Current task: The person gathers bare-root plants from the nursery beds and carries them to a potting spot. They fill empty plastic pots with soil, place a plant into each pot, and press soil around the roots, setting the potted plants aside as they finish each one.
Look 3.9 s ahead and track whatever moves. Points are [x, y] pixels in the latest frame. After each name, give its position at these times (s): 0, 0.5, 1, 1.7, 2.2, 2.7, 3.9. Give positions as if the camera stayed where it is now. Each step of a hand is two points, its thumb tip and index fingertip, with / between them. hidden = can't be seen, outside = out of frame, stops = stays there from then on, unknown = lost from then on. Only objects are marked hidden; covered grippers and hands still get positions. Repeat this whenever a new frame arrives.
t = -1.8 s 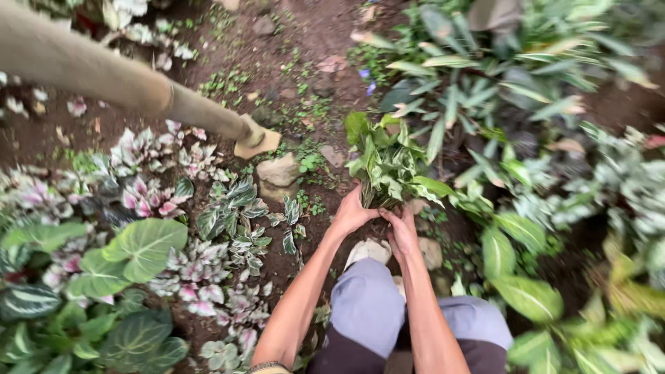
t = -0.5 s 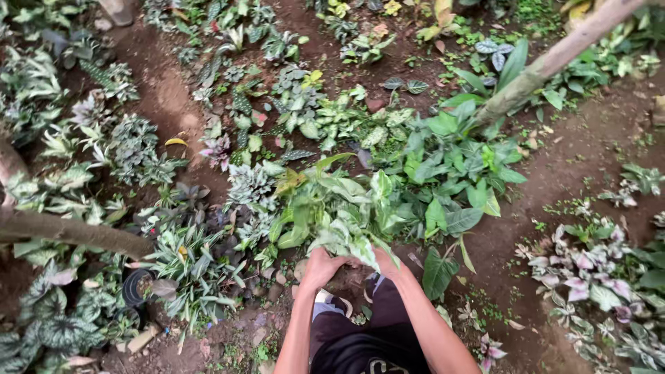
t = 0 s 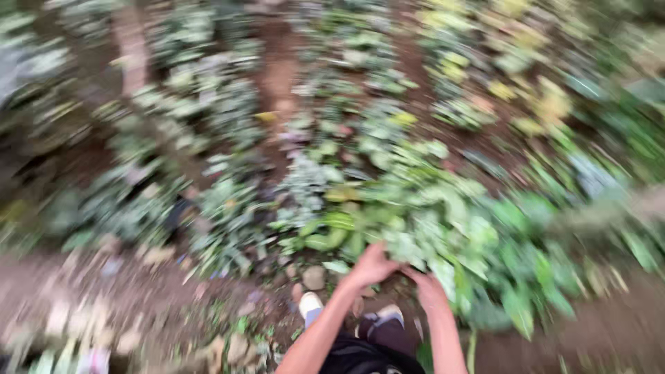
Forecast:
bunch of variegated green plants: [421, 229] [327, 195] [267, 187] [348, 214] [486, 279] outside outside
left hand: [403, 262]/[403, 245] [312, 234]/[304, 220] [260, 231]/[255, 217] [331, 244]/[341, 232] [462, 281]/[465, 269] outside outside
right hand: [406, 265]/[407, 254] [319, 238]/[314, 217] [275, 237]/[270, 216] [333, 255]/[339, 235] [475, 313]/[480, 302] outside outside

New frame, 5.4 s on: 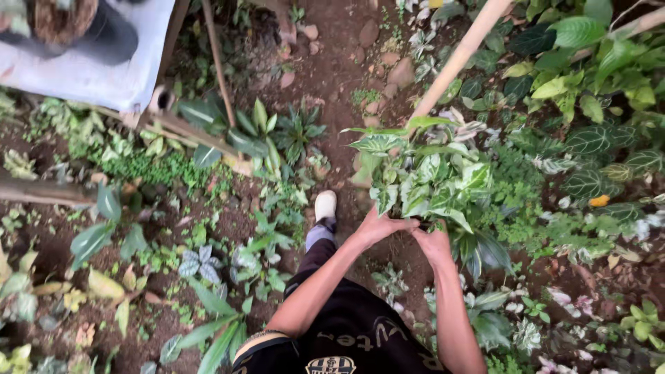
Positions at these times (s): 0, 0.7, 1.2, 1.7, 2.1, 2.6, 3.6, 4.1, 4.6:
bunch of variegated green plants: [424, 179] [432, 10] outside outside outside outside outside outside outside
left hand: [415, 224]/[412, 200] [423, 31]/[421, 22] outside outside outside outside outside outside outside
right hand: [409, 224]/[411, 212] [406, 64]/[402, 59] outside outside outside outside outside outside outside

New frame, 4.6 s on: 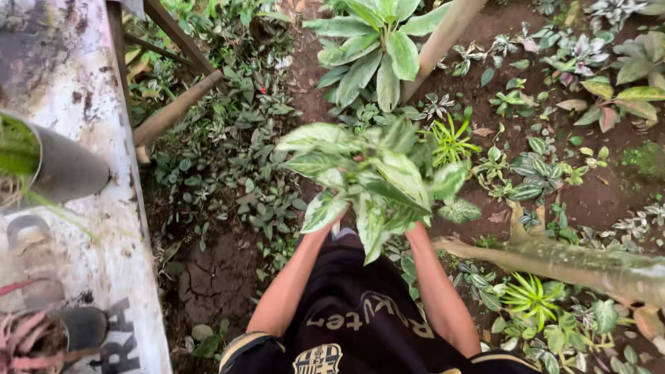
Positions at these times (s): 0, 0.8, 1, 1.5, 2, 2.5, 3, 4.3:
bunch of variegated green plants: [374, 182] outside outside outside outside outside outside outside
left hand: [351, 190]/[351, 177] outside outside outside outside outside outside outside
right hand: [374, 183]/[379, 166] outside outside outside outside outside outside outside

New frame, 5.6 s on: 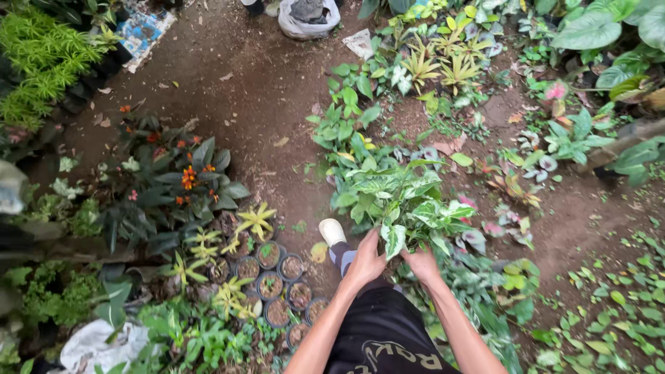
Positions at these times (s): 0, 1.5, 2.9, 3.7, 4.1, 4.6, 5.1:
bunch of variegated green plants: [407, 208] [348, 17] outside outside outside outside outside
left hand: [392, 247]/[387, 225] [319, 16]/[328, 4] outside outside outside outside outside
right hand: [398, 247]/[402, 235] [321, 43]/[327, 45] outside outside outside outside outside

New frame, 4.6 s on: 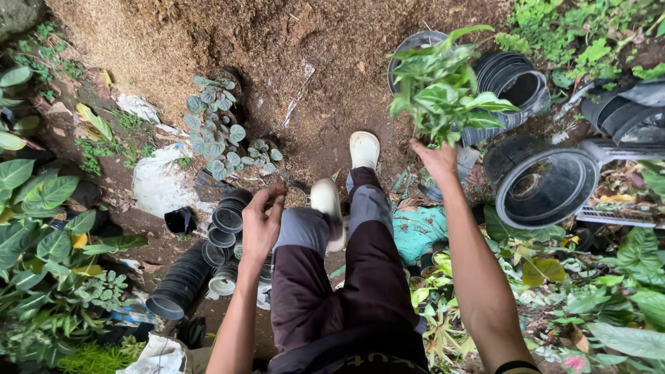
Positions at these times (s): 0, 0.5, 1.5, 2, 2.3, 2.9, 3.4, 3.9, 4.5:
bunch of variegated green plants: [445, 88] [479, 61] [429, 43] stops
small black plastic pot: hidden hidden hidden hidden hidden [274, 81] [307, 59] [322, 51] [323, 51]
left hand: [280, 197]/[282, 186] [281, 133]/[284, 125] [334, 51]/[339, 43] [293, 68]/[296, 57] [280, 65]/[282, 54] [264, 94]/[256, 80] [295, 71]/[288, 55] [308, 57]/[303, 43] [317, 62]/[318, 51]
right hand: [428, 138]/[424, 131] [444, 103]/[455, 101] [568, 109]/[571, 109] unknown

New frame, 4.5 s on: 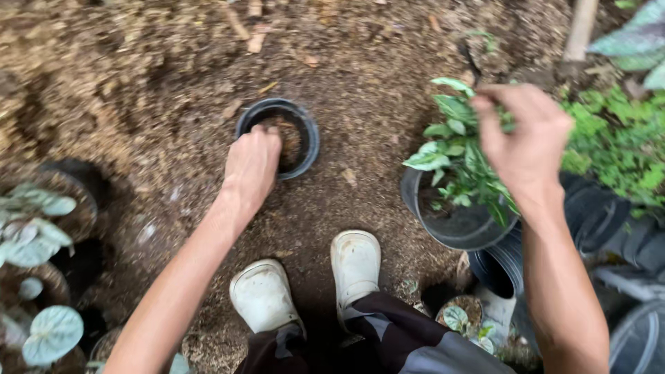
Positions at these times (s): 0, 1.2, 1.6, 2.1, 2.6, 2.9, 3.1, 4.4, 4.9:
single variegated arrowhead plant: hidden [611, 247] [426, 88] [294, 119] [280, 136] [301, 180] [306, 188] [281, 121] [282, 94]
left hand: [265, 155]/[268, 138] [338, 164]/[343, 145] [294, 147]/[280, 46] [274, 146]/[271, 129] [285, 143]/[264, 97] [286, 162]/[290, 134] [281, 156]/[295, 139] [272, 121]/[260, 68] [266, 123]/[272, 98]
right hand: [483, 101]/[486, 90] [541, 227]/[548, 203] [379, 132]/[369, 96] [297, 140]/[288, 127] [328, 115]/[342, 83] [334, 141]/[329, 113] [332, 120]/[329, 100] unknown

